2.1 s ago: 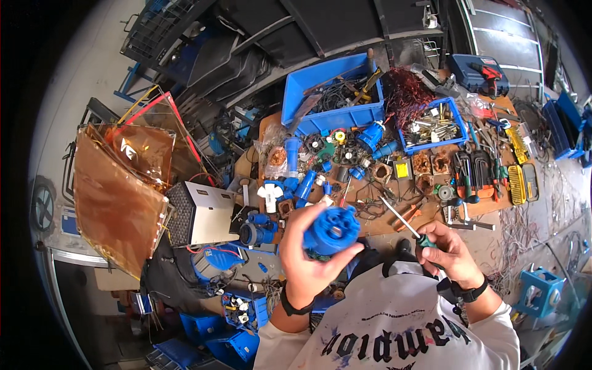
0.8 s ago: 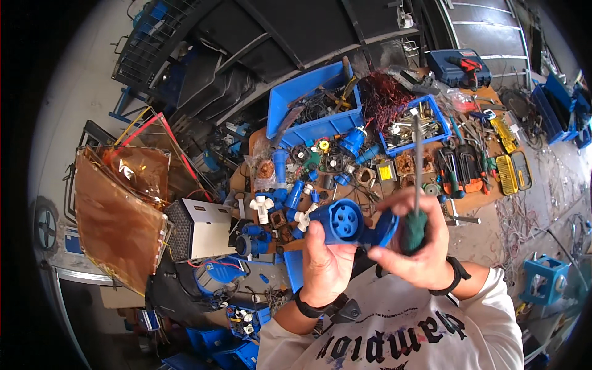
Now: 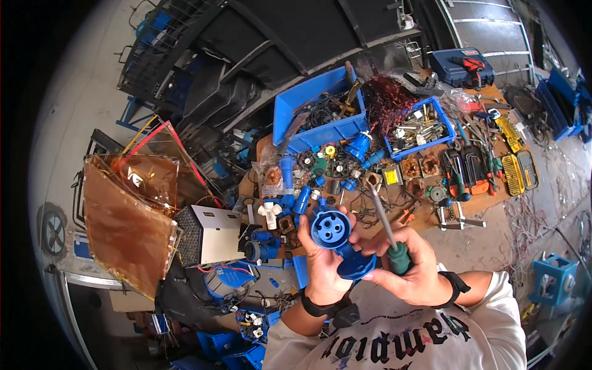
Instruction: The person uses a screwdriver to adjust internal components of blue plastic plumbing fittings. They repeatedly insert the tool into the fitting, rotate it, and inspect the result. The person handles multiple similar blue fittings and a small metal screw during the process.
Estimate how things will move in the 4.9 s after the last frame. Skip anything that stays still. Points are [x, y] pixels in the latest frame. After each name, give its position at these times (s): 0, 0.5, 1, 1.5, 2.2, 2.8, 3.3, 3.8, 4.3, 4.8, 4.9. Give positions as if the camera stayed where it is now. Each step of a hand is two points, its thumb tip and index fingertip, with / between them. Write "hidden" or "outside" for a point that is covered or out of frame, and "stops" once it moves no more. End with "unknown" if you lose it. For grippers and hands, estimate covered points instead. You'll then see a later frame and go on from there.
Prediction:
blue socket housing with hinged lid: [331, 229] [310, 236] [289, 255] [281, 252] [363, 243] [442, 232] [361, 242] [298, 241] [286, 238] [293, 251] [293, 254]
green-handled screwdriver: [393, 244] [376, 221] [366, 230] [343, 204] stops
left hand: [296, 218]/[341, 213] [292, 223]/[319, 226] [276, 245]/[297, 251] [273, 242]/[290, 248] [359, 222]/[378, 238] [435, 247]/[439, 226] [344, 251]/[350, 242] [280, 247]/[286, 242] [258, 244]/[275, 235] [276, 246]/[289, 252] [276, 250]/[290, 256]
right hand: [363, 278]/[374, 251] [371, 233]/[374, 222] [365, 243]/[369, 231] [341, 235]/[350, 221] [356, 240]/[364, 222] [432, 239]/[437, 224] [356, 239]/[358, 231] [297, 238]/[300, 235] [292, 228]/[298, 232] [334, 229]/[333, 226] [336, 228]/[335, 225]

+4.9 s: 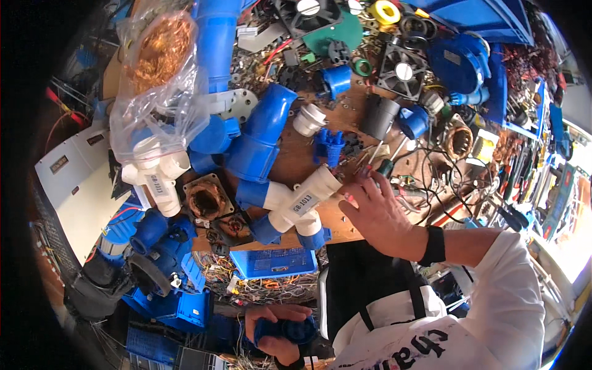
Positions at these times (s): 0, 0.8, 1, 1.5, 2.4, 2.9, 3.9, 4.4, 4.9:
blue socket housing with hinged lid: [296, 330] [298, 332] [300, 348] hidden hidden hidden hidden hidden hidden
red-handled screwdriver: [368, 166] [370, 164] [401, 219] hidden hidden hidden hidden hidden hidden
left hand: [256, 343]/[271, 315] [257, 348]/[269, 319] outside/[271, 336] unknown
right hand: [356, 217]/[352, 206] [360, 210]/[347, 200] [385, 216]/[377, 202] unknown

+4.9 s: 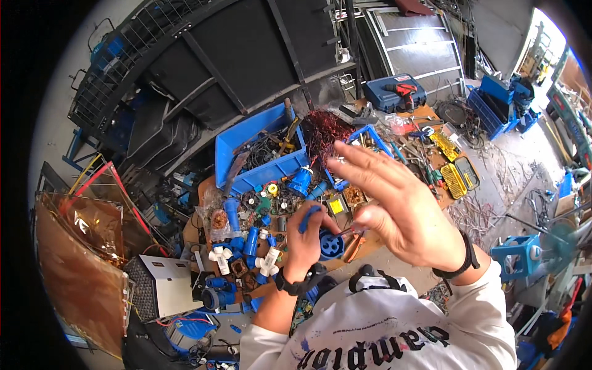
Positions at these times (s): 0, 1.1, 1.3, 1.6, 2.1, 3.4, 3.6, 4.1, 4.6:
blue socket housing with hinged lid: [330, 245] [338, 257] [316, 229] [300, 226] [278, 234] [307, 237] stops
red-handled screwdriver: [355, 228] [317, 224] [313, 223] [312, 217] [398, 222] [496, 209] [497, 199] hidden hidden
left hand: [321, 207]/[325, 212] [325, 212]/[329, 219] [302, 188]/[308, 192] [289, 195]/[290, 198] [263, 221]/[266, 224] [298, 300]/[294, 302] [328, 312]/[325, 315] [362, 293]/[363, 294] [368, 288]/[369, 290]
right hand: [397, 276]/[360, 135] [357, 237]/[359, 242] [320, 221]/[328, 211] [347, 216]/[353, 197] [438, 217]/[441, 212] [518, 182]/[513, 179] [515, 161]/[512, 157] [514, 113]/[500, 111] unknown

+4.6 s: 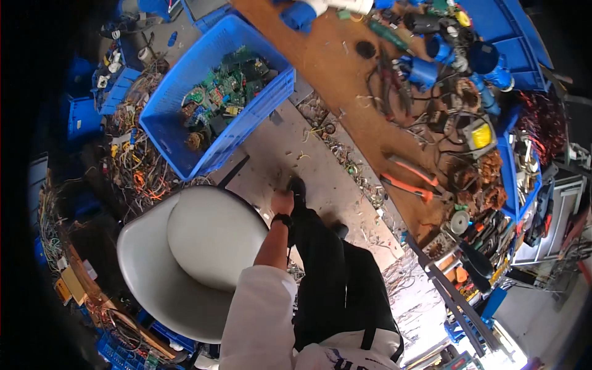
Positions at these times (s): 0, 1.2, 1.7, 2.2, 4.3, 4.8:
left hand: [292, 191]/[288, 192] [289, 156]/[288, 154] [288, 157]/[287, 154] [295, 158]/[290, 160] unknown

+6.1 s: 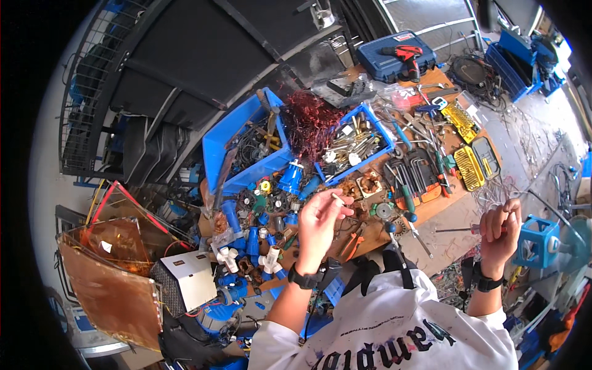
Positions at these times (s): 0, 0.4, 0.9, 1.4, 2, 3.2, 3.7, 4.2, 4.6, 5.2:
red-handled screwdriver: [475, 229] [487, 234] [487, 229] [484, 217] [429, 243] [368, 273] [323, 278] [335, 290] [357, 283] [365, 283]
round blue plastic insert with holes: [270, 239] [270, 239] [270, 239] [270, 239] [270, 239] [268, 235] [222, 254] [261, 249] [268, 243] [269, 235]
left hand: [339, 201]/[341, 193] [343, 180]/[348, 179] [340, 169]/[345, 167] [296, 219]/[298, 217] [277, 258]/[275, 256] [277, 239]/[268, 236] [243, 258]/[222, 250] [270, 249]/[262, 245] [277, 246]/[267, 241] [272, 224]/[263, 215]
right hand: [516, 213]/[506, 208] [520, 221]/[511, 217] [517, 215]/[511, 213] [514, 200]/[507, 199] [449, 247]/[453, 225] [375, 280]/[390, 267] [331, 295]/[347, 276] [346, 301]/[359, 285] [365, 287]/[377, 274] [376, 286]/[388, 276]

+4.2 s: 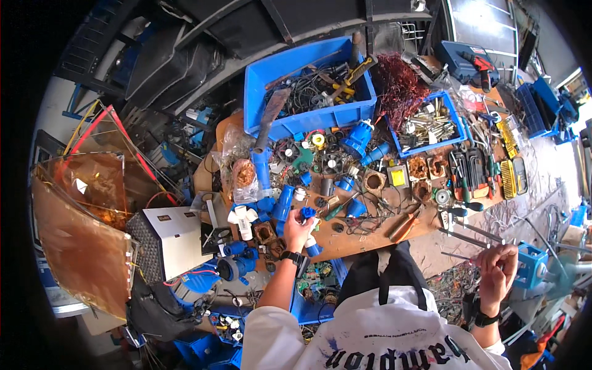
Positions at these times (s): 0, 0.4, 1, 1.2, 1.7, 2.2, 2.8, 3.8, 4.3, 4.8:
red-handled screwdriver: [475, 261] [471, 258] [469, 260] [469, 264] [479, 271] [484, 289] [490, 355] [426, 345] [418, 324] [394, 317]
round blue plastic insert with holes: [306, 215] [307, 210] [313, 199] [313, 199] [313, 199] [313, 199] [313, 199] hidden hidden hidden
small blue plug with black core: [306, 178] [306, 178] [308, 179] [309, 177] [321, 188] [318, 236] [348, 281] [303, 296] [307, 303] [303, 298]
left hand: [313, 217]/[301, 211] [313, 215]/[302, 207] [310, 188]/[303, 174] [311, 186]/[306, 174] [333, 202]/[305, 179] [282, 234]/[315, 199] [303, 276]/[345, 240] [276, 276]/[310, 254] [272, 278]/[306, 258] [283, 266]/[298, 258]
right hand: [501, 267]/[500, 253] [492, 258]/[492, 248] [491, 259]/[492, 252] [491, 266]/[493, 259] [500, 278]/[502, 265] [518, 304]/[517, 285] unknown

